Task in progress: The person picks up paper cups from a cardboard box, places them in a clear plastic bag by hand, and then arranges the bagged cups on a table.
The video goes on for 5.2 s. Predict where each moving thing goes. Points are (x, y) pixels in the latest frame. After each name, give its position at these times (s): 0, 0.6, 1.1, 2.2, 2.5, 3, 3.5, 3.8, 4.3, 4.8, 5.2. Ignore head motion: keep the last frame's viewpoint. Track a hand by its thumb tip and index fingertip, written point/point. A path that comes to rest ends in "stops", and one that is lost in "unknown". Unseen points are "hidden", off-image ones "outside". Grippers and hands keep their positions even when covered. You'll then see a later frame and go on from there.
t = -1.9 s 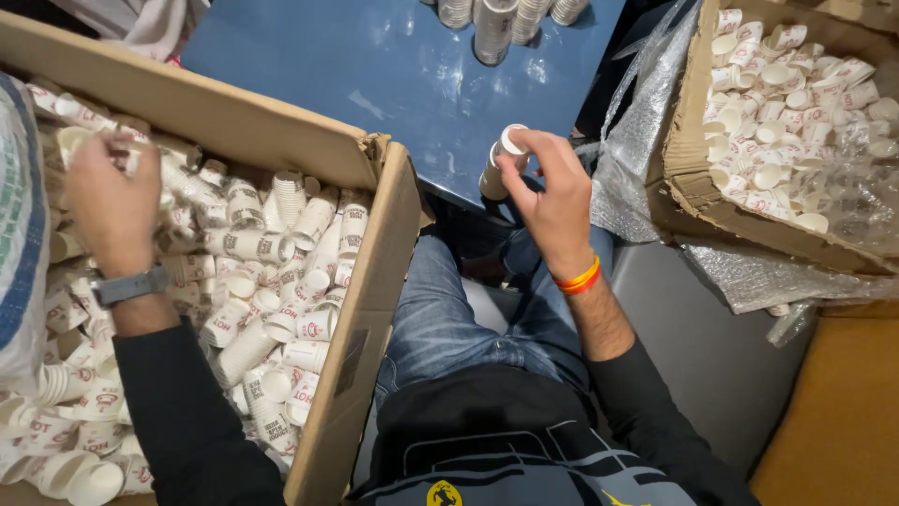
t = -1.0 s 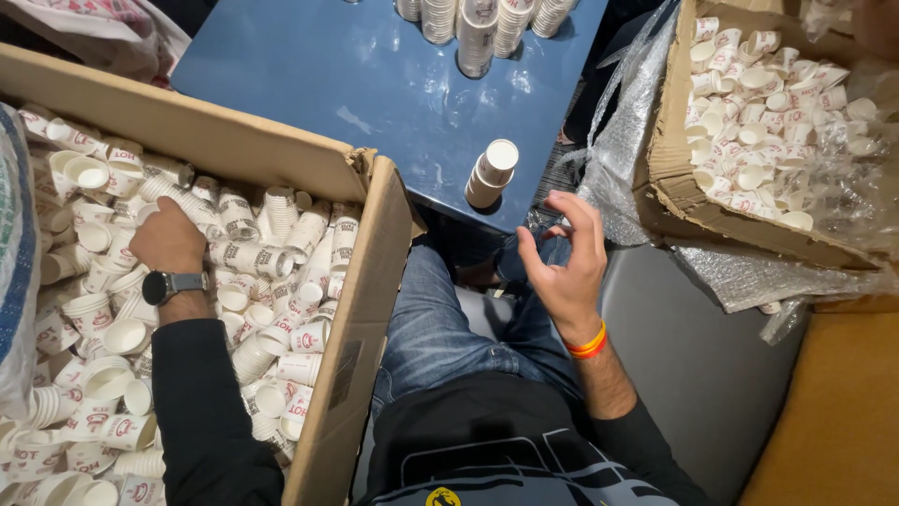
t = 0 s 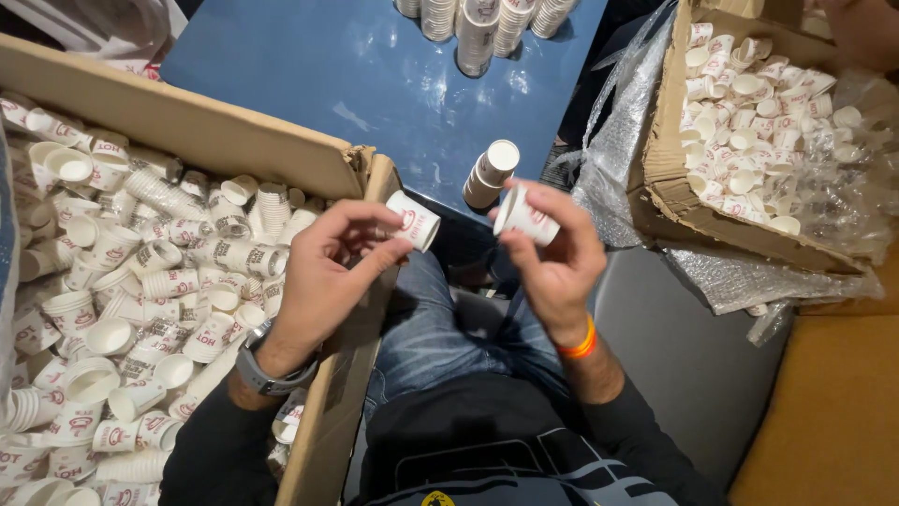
white printed paper cup: (527, 218) (505, 164) (516, 160) hidden hidden hidden hidden hidden hidden hidden hidden
white printed paper cup: (410, 221) (431, 199) (505, 132) (498, 157) (499, 160) (488, 170) (488, 170) (488, 170) hidden hidden hidden
white printed paper cup: hidden hidden hidden hidden (236, 204) (232, 188) (508, 227) (497, 177) (498, 166) (517, 164) (517, 164)
left hand: (402, 249)/(396, 219) (451, 251)/(452, 183) (521, 155)/(516, 110) (127, 81)/(123, 65) (249, 208)/(221, 194) (231, 181)/(227, 166) (280, 255)/(261, 219) (142, 310)/(128, 278) (204, 284)/(157, 273) (192, 301)/(160, 284) (201, 244)/(200, 227)
right hand: (506, 236)/(532, 195) (489, 182)/(501, 137) (514, 202)/(565, 135) (470, 193)/(505, 156) (468, 196)/(502, 159) (488, 235)/(541, 201) (504, 212)/(545, 182) (493, 171)/(521, 139) (471, 176)/(495, 134) (520, 214)/(590, 161) (514, 271)/(566, 222)

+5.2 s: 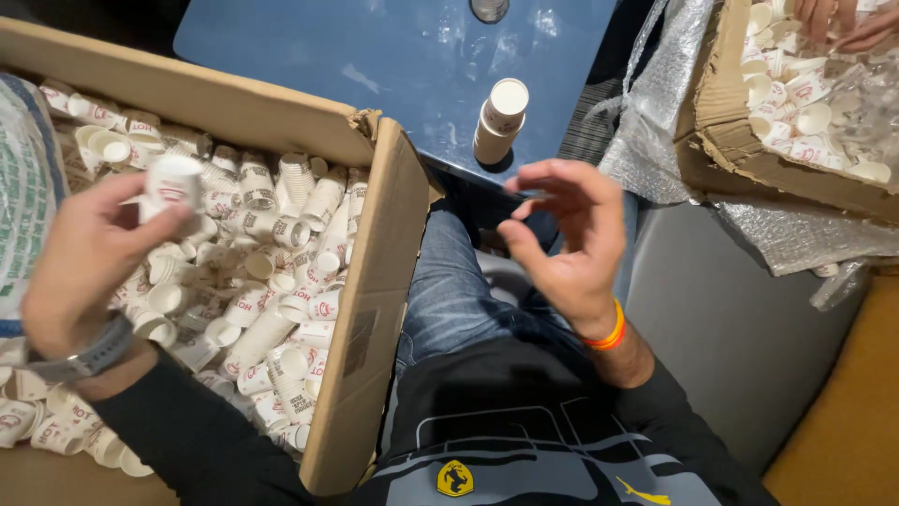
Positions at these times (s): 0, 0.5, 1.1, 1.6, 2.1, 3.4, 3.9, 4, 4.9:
tall stack of paper cups: (497, 126) (497, 126) (497, 126) (497, 126) (497, 126) (497, 126) (492, 23) (488, 23) (508, 119)
short stack of paper cups: (170, 193) (416, 255) (424, 246) (423, 240) (413, 237) (420, 242) (450, 245) (451, 240) (463, 226)
white printed paper cup: hidden (449, 230) (490, 115) (490, 115) hidden hidden hidden hidden hidden
white printed paper cup: hidden hidden hidden (505, 157) (484, 117) hidden hidden hidden hidden
left hand: (191, 215)/(192, 198) (437, 280)/(449, 216) (442, 272)/(458, 213) (439, 264)/(451, 203) (438, 261)/(448, 201) (439, 262)/(452, 207) (441, 268)/(455, 214) (439, 265)/(453, 211) (440, 262)/(452, 205)
right hand: (504, 229)/(556, 172) (464, 259)/(467, 221) (496, 144)/(516, 99) (509, 176)/(528, 146) (486, 163)/(516, 115) (475, 200)/(516, 128) (472, 37)/outside (468, 33)/outside (487, 150)/(521, 84)

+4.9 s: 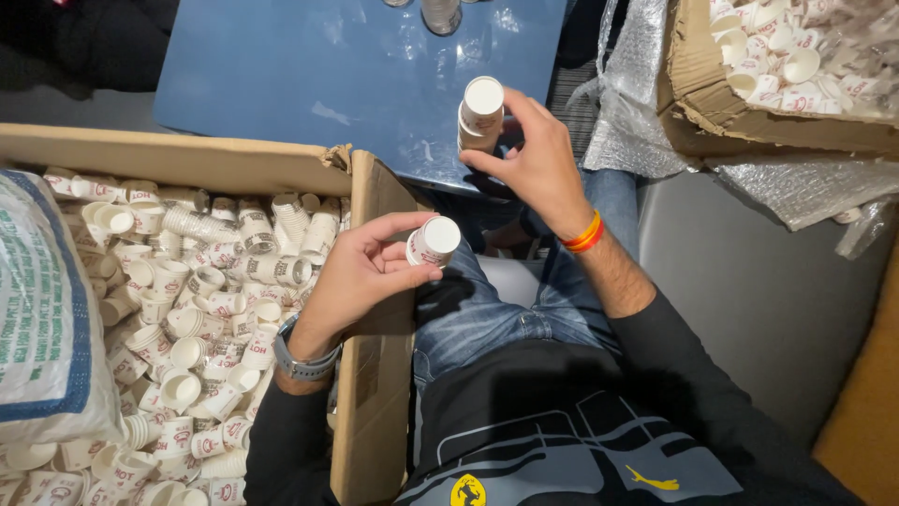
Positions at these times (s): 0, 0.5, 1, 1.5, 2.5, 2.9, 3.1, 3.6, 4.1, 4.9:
short stack of paper cups: (433, 242) (434, 245) (436, 246) (436, 246) (414, 32) (406, 95) (395, 86) stops
few nested paper cups: hidden (481, 107) (559, 45) (529, 68) (504, 31) (499, 52) stops
left hand: (431, 274)/(437, 217) (431, 277)/(436, 220) (433, 277)/(439, 222) (434, 274)/(440, 220) (432, 62)/(417, 25) (415, 120)/(403, 66) (419, 105)/(396, 31) outside (126, 153)/(103, 132) (238, 279)/(223, 265)
right hand: (462, 158)/(484, 89) (474, 136)/(496, 91) (541, 75)/(562, 35) (511, 101)/(536, 51) (505, 56)/(517, 15) (505, 70)/(509, 24) (530, 57)/(547, 15) (296, 478)/(302, 423) (465, 387)/(466, 382) (473, 356)/(474, 342)

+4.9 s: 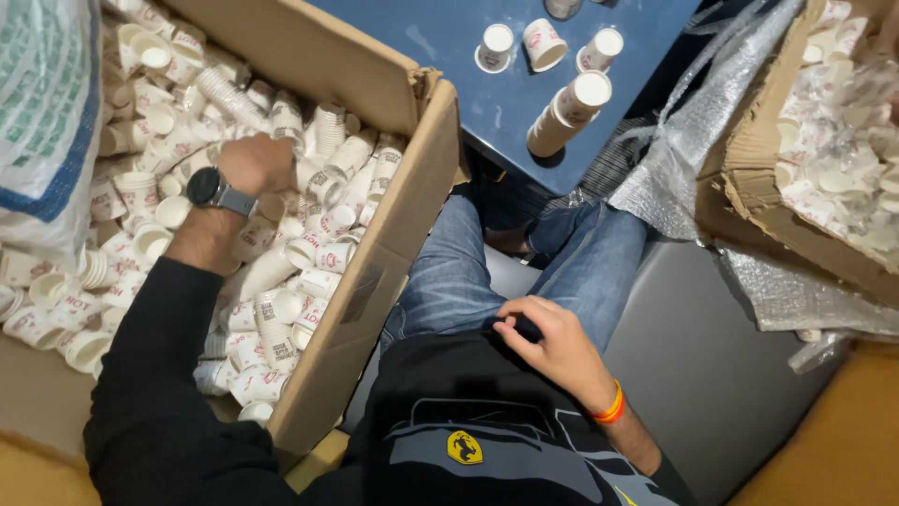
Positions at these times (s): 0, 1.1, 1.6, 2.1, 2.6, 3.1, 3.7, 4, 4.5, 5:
tall stack of paper cups: (565, 117) (565, 117) (565, 117) (565, 117) (565, 117) (565, 117) (565, 117) (565, 117) (565, 117) (591, 129)
clear plastic bag: hidden hidden hidden hidden (756, 261) (787, 293) (747, 312) (742, 221) (624, 105) (607, 114)
right hand: (501, 326)/(506, 314) (857, 360)/(896, 388) unknown

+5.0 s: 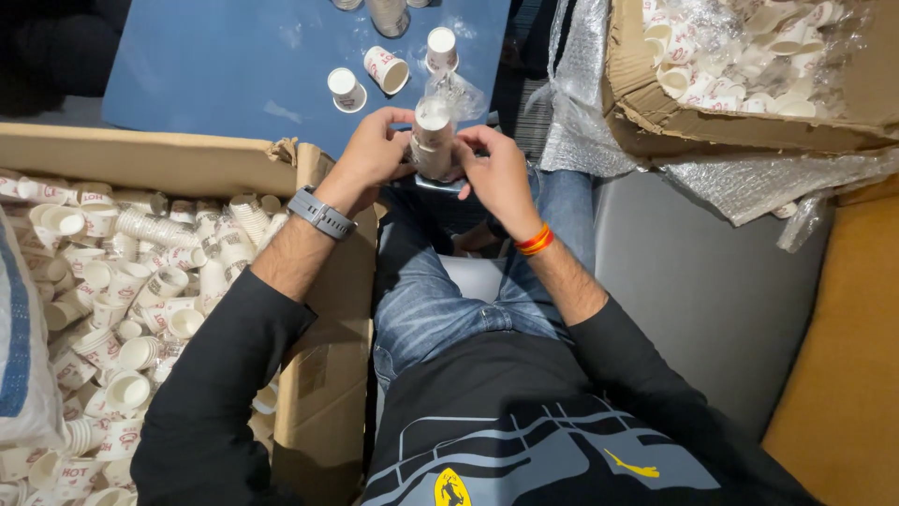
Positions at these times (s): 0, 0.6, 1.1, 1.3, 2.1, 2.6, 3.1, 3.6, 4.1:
tall stack of paper cups: (434, 143) (418, 117) (406, 106) (395, 111) (435, 88) (405, 97) (467, 134) (464, 207) (450, 232)
clear plastic bag: (442, 124) (410, 112) (400, 98) (395, 105) (435, 83) (415, 106) (475, 136) (466, 206) (450, 234)
left hand: (416, 135)/(420, 123) (439, 124)/(440, 101) (403, 129)/(432, 58) (384, 99)/(414, 65) (463, 140)/(497, 123) (422, 102)/(458, 109) (419, 113)/(433, 93) (474, 163)/(494, 155) (474, 156)/(482, 185)
right hand: (455, 145)/(451, 145) (491, 130)/(485, 125) (512, 143)/(501, 133) (511, 166)/(503, 143) (484, 163)/(502, 176) (463, 181)/(502, 146) (516, 162)/(521, 152) (497, 191)/(492, 167) (487, 201)/(485, 189)

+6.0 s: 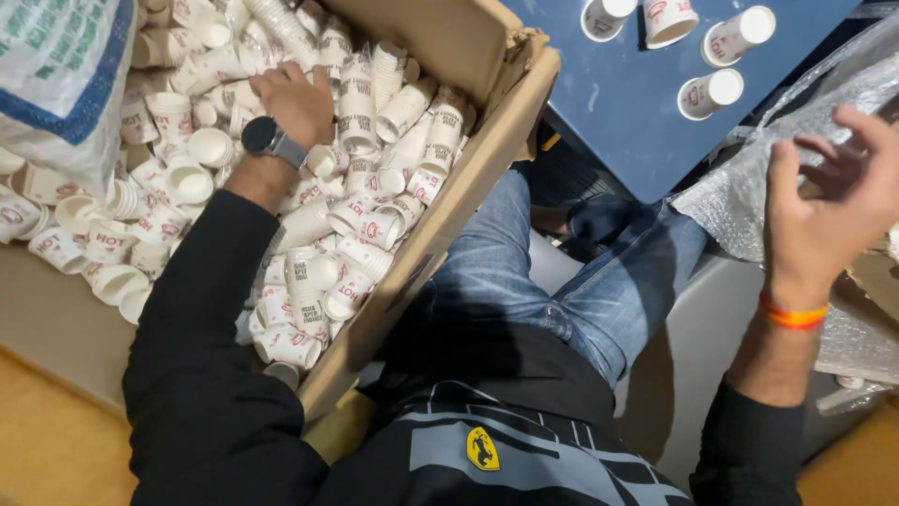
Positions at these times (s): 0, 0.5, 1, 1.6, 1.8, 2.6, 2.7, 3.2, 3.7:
white printed paper cup: (709, 93) (709, 93) (709, 93) (709, 93) (709, 93) (709, 93) (705, 98) (691, 136) (691, 136)
white printed paper cup: hidden hidden hidden (462, 61) (634, 219) (737, 138) stops
white printed paper cup: hidden hidden hidden (403, 15) (581, 183) (594, 187) (598, 188) (594, 185) (714, 133)
white printed paper cup: hidden hidden hidden hidden (531, 243) (540, 229) (544, 230) (540, 227) (565, 204)
right hand: (783, 162)/(842, 127) (754, 251)/(772, 247) (685, 257)/(706, 241) (634, 265)/(679, 222) (591, 252)/(657, 189) (709, 104)/(756, 67) (707, 104)/(751, 69) (635, 166)/(701, 113) (685, 148)/(726, 109)

